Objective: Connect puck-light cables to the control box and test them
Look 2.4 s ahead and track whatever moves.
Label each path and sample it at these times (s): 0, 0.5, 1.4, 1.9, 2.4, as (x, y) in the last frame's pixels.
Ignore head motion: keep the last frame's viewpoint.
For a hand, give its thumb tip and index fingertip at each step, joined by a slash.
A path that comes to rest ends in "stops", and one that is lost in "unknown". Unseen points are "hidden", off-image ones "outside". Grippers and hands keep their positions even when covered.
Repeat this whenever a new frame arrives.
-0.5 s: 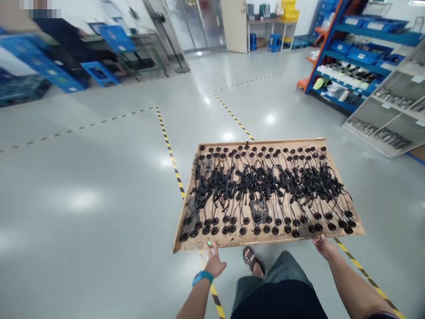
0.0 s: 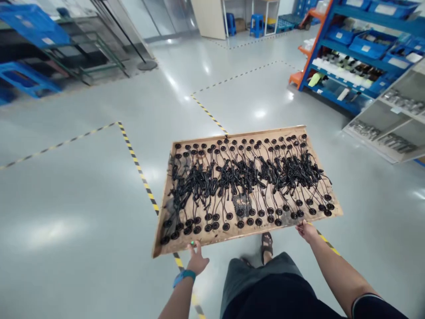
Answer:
left hand: (206, 261)/(197, 242) (203, 269)/(196, 246) (196, 273)/(191, 250) stops

